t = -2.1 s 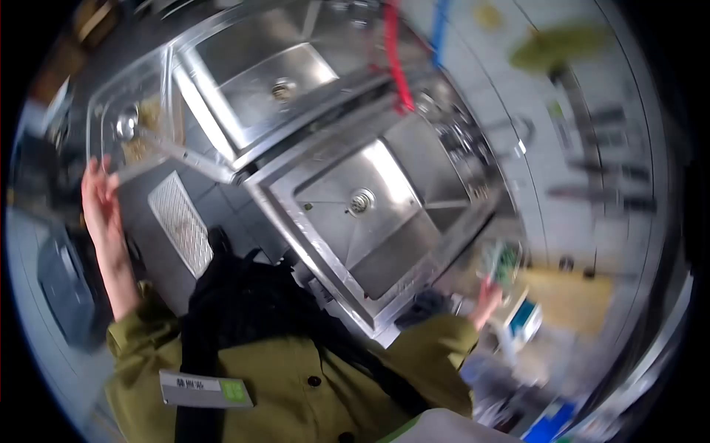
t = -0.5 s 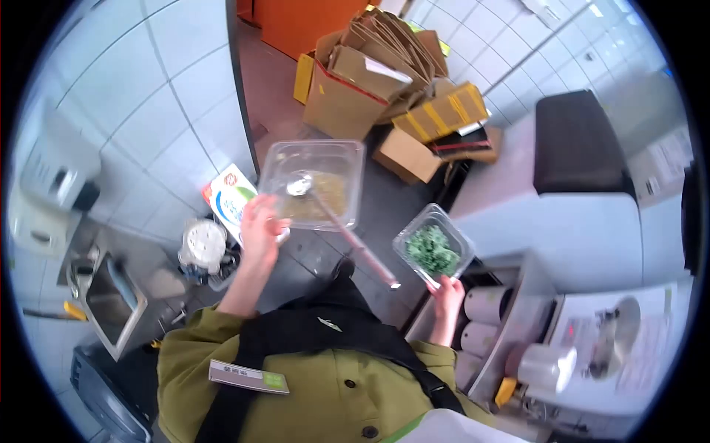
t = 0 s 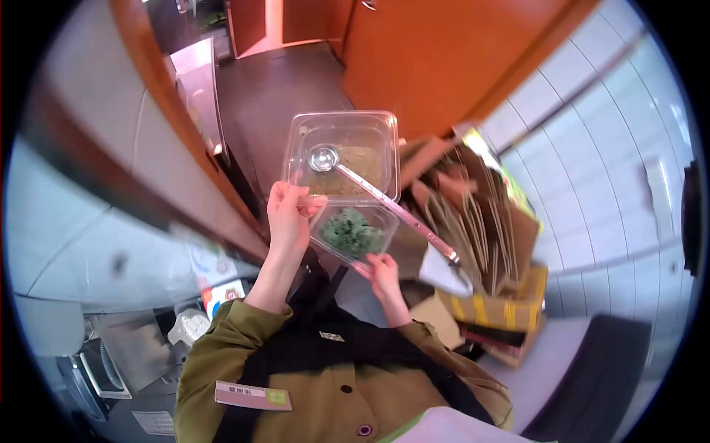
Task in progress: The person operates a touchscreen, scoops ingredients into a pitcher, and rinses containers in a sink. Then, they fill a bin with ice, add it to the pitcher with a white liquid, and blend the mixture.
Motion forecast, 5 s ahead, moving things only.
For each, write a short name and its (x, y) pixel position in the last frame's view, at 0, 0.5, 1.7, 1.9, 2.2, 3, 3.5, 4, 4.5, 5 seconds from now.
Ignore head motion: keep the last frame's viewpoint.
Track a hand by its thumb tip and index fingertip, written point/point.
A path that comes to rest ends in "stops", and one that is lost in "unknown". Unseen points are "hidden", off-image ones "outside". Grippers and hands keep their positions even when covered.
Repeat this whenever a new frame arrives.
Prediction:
clear tub of yellowish jelly: (344, 157) (298, 22) (134, 49) (108, 69) (73, 99) hidden hidden hidden hidden hidden
long steel ladle: (386, 203) (319, 28) (145, 45) (121, 63) (83, 91) hidden hidden hidden hidden hidden
small clear tub full of kale: (354, 233) (323, 78) (158, 45) (125, 68) (92, 98) (30, 180) hidden hidden hidden hidden
left hand: (300, 186)/(295, 191) (280, 35)/(276, 36) (142, 46)/(142, 47) (116, 64)/(117, 65) (77, 96)/(77, 98) unknown
right hand: (370, 253)/(373, 259) (323, 84)/(325, 86) (167, 38)/(168, 37) (134, 60)/(134, 61) (98, 89)/(99, 90) (32, 172)/(33, 172) unknown

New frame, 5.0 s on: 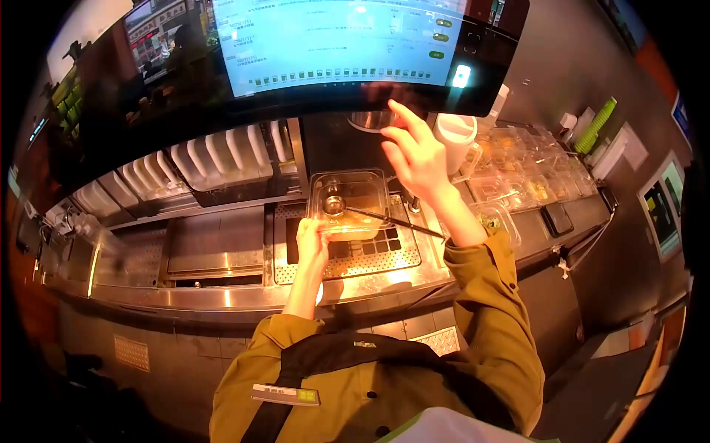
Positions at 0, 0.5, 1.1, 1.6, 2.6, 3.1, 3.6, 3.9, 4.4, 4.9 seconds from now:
clear tub of yellowish jelly: (348, 204) (341, 197) (337, 196) (329, 196) (347, 180) (339, 182) (343, 176) (343, 171) (341, 168) (361, 156)
long steel ladle: (383, 218) (380, 207) (362, 226) (357, 225) (373, 207) (378, 207) (377, 196) (379, 188) (376, 180) (394, 178)
left hand: (322, 221)/(314, 224) (316, 214)/(307, 218) (304, 215)/(295, 218) (299, 213)/(288, 216) (315, 195)/(305, 195) (315, 192)/(304, 198) (316, 185)/(309, 187) (317, 182)/(315, 181) (314, 173)/(313, 169) (329, 171)/(329, 166)
right hand: (393, 144)/(395, 134) (377, 132)/(381, 121) (408, 140)/(407, 131) (370, 129)/(371, 95) (381, 117)/(382, 84) (357, 124)/(348, 90) (333, 116)/(324, 80) (332, 112)/(322, 78) (320, 108)/(305, 74) (395, 102)/(397, 70)

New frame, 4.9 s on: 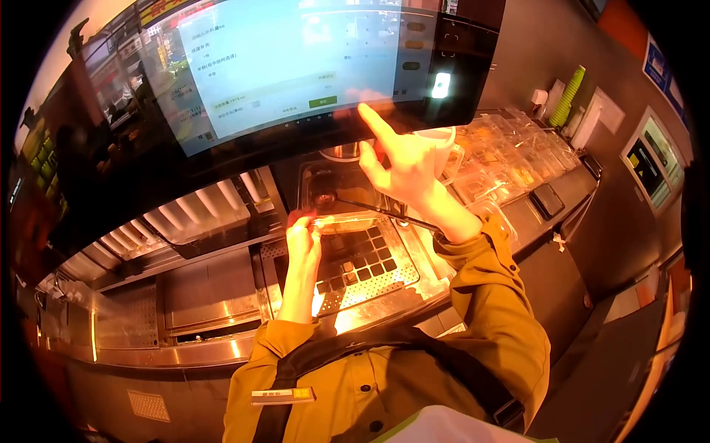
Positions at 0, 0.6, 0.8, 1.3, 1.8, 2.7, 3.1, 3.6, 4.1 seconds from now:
clear tub of yellowish jelly: (338, 194) (339, 190) (341, 184) (339, 188) (352, 240) (588, 240) (594, 156) (553, 108) (537, 121)
long steel ladle: (377, 210) (381, 191) (382, 185) (386, 184) (395, 245) (622, 240) (609, 156) (561, 109) (545, 117)
left hand: (309, 215)/(307, 210) (315, 203)/(313, 198) (313, 202)/(313, 198) (315, 207)/(313, 204) (332, 272)/(326, 269) (585, 237)/(582, 234) (587, 156)/(585, 156) (555, 109)/(555, 111) (549, 129)/(548, 128)
right hand: (367, 143)/(365, 108) (337, 147)/(317, 98) (421, 115)/(420, 89) (448, 189)/(452, 175) (402, 268)/(396, 262) (618, 241)/(615, 240) (608, 155)/(605, 157) (560, 111)/(559, 113) (545, 119)/(545, 121)

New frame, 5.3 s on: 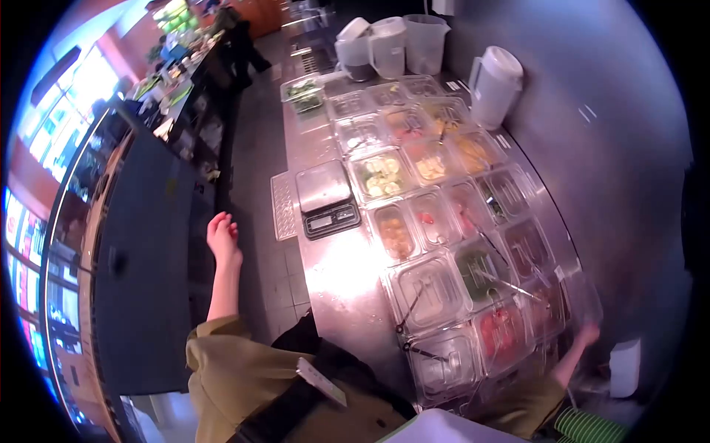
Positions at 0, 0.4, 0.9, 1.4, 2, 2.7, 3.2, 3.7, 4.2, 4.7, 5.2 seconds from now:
small clear tub full of kale: (303, 90) (303, 90) (303, 90) (305, 97) (340, 84) (495, 104) (502, 196) stops
small clear tub with a little kale: (503, 198) (503, 198) (503, 198) (503, 198) (503, 198) (537, 183) (547, 260) (529, 185) (527, 162) (522, 167) (524, 158)
small clear plastic lid: (507, 193) (507, 193) (507, 193) (513, 195) (557, 246) hidden hidden (563, 262) stops
large clear plastic lid: (581, 299) (559, 352) (567, 349) stops
small metal tongs: hidden hidden hidden hidden (494, 190) hidden hidden hidden (522, 170) (515, 176) (501, 195)
left hand: (226, 216)/(224, 211) (243, 194)/(246, 190) (276, 104)/(277, 112) (288, 104)/(290, 106) (314, 80)/(316, 82) (467, 99)/(477, 99) (493, 179)/(498, 170) (513, 159)/(526, 166) (506, 152)/(520, 145) (498, 162)/(516, 150) (501, 152)/(516, 139)
right hand: (590, 320)/(588, 323) (564, 375)/(565, 382) (506, 268)/(510, 273) (505, 213)/(511, 214) (538, 221)/(550, 216) (564, 195)/(569, 191) (576, 272)/(581, 267) (524, 180)/(541, 187) (526, 178)/(540, 181) (515, 185)/(517, 192) (504, 205)/(507, 215)

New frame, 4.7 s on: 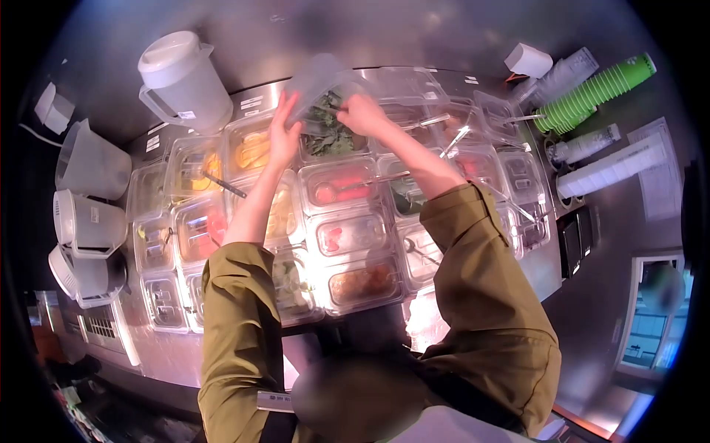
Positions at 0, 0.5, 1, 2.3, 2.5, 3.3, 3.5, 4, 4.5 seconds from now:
small clear tub with a little kale: (324, 94) (308, 85) (306, 80) (140, 293) (154, 281) outside outside outside outside
small clear plastic lid: (406, 84) (406, 84) (406, 84) (332, 126) (375, 152) hidden hidden hidden hidden
small metal tongs: (331, 110) (349, 139) (327, 116) hidden hidden hidden hidden hidden hidden
left hand: (298, 124)/(296, 92) (282, 113)/(275, 84) (281, 111)/(274, 82) (150, 344)/(144, 328) (166, 329)/(158, 309) outside outside outside outside
right hand: (340, 114)/(346, 114) (363, 140)/(373, 139) (341, 125)/(350, 124) (366, 159)/(355, 139) (413, 170)/(417, 137) outside outside outside outside

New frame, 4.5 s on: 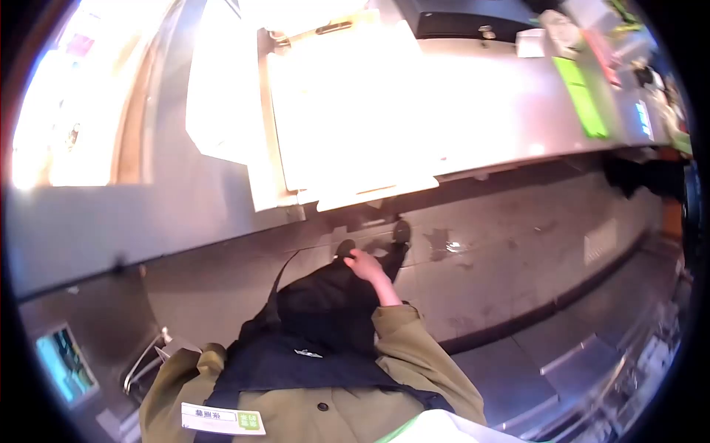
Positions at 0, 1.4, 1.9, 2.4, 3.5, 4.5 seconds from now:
small clear tub with a little kale: (175, 352) hidden hidden hidden (622, 324) (639, 361)
glass display case door: (220, 83) (265, 16) (162, 61) (153, 52) hidden hidden
left hand: (183, 348)/(184, 346) (283, 242)/(278, 242) (305, 252)/(305, 245) (316, 282)/(316, 272) (619, 325)/(622, 309) (642, 352)/(643, 350)
right hand: (345, 260)/(352, 254) (233, 148)/(232, 127) (203, 173)/(203, 166) (326, 179)/(325, 186) (624, 334)/(624, 332) (626, 379)/(623, 382)

